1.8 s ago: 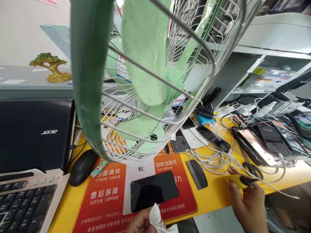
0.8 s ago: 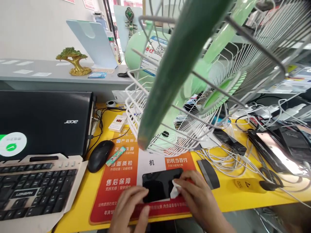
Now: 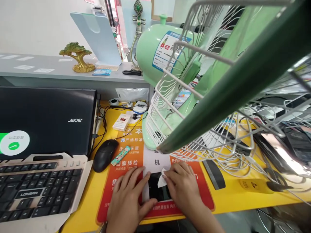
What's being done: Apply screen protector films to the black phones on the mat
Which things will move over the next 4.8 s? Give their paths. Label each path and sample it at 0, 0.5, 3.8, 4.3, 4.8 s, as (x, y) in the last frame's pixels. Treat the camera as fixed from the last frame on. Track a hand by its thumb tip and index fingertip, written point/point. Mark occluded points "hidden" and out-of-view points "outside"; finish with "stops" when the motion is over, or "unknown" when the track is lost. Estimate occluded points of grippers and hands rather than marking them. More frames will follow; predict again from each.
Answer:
white cleaning wipe: (162, 179) (181, 182) hidden (166, 175) (165, 187)
right hand: (166, 174)/(163, 178) (186, 180)/(183, 181) unknown

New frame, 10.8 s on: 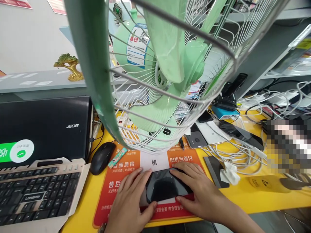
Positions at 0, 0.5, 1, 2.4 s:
left hand: (145, 196)/(151, 171) (146, 195)/(151, 170) (146, 196)/(151, 172) (149, 196)/(155, 182)
right hand: (184, 195)/(170, 173) (182, 194)/(169, 171) (182, 194)/(169, 170) (193, 194)/(184, 172)

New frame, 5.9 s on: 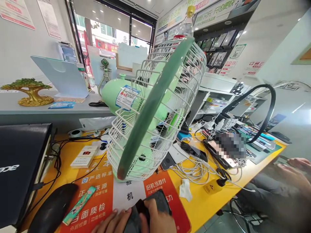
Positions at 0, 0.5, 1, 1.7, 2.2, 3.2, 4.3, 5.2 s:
black squeegee card: hidden (133, 208) (132, 209) (130, 217) (137, 206) (150, 200) (173, 192) (135, 211)

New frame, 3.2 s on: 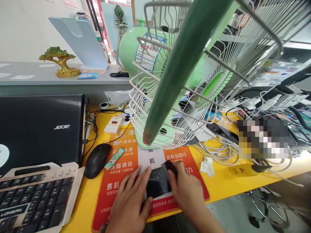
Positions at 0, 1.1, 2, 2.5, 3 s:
black squeegee card: (171, 168) (194, 167) (157, 173) (154, 177) (203, 158)
left hand: (144, 193)/(151, 169) (145, 192)/(152, 169) (145, 193)/(152, 170) (144, 193)/(152, 171) (166, 188)/(171, 172)
right hand: (173, 172)/(174, 168) (194, 166)/(196, 164) (162, 177)/(162, 174) (159, 182)/(157, 179) (209, 158)/(209, 151)

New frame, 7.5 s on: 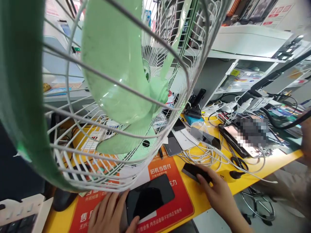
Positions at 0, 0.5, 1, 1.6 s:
white cleaning wipe: hidden (197, 170) (196, 165) (157, 189)
black squeegee card: (195, 173) (190, 183) stops
right hand: (200, 174)/(197, 166) (196, 181)/(196, 171) (201, 174)/(197, 168) (159, 190)/(154, 190)

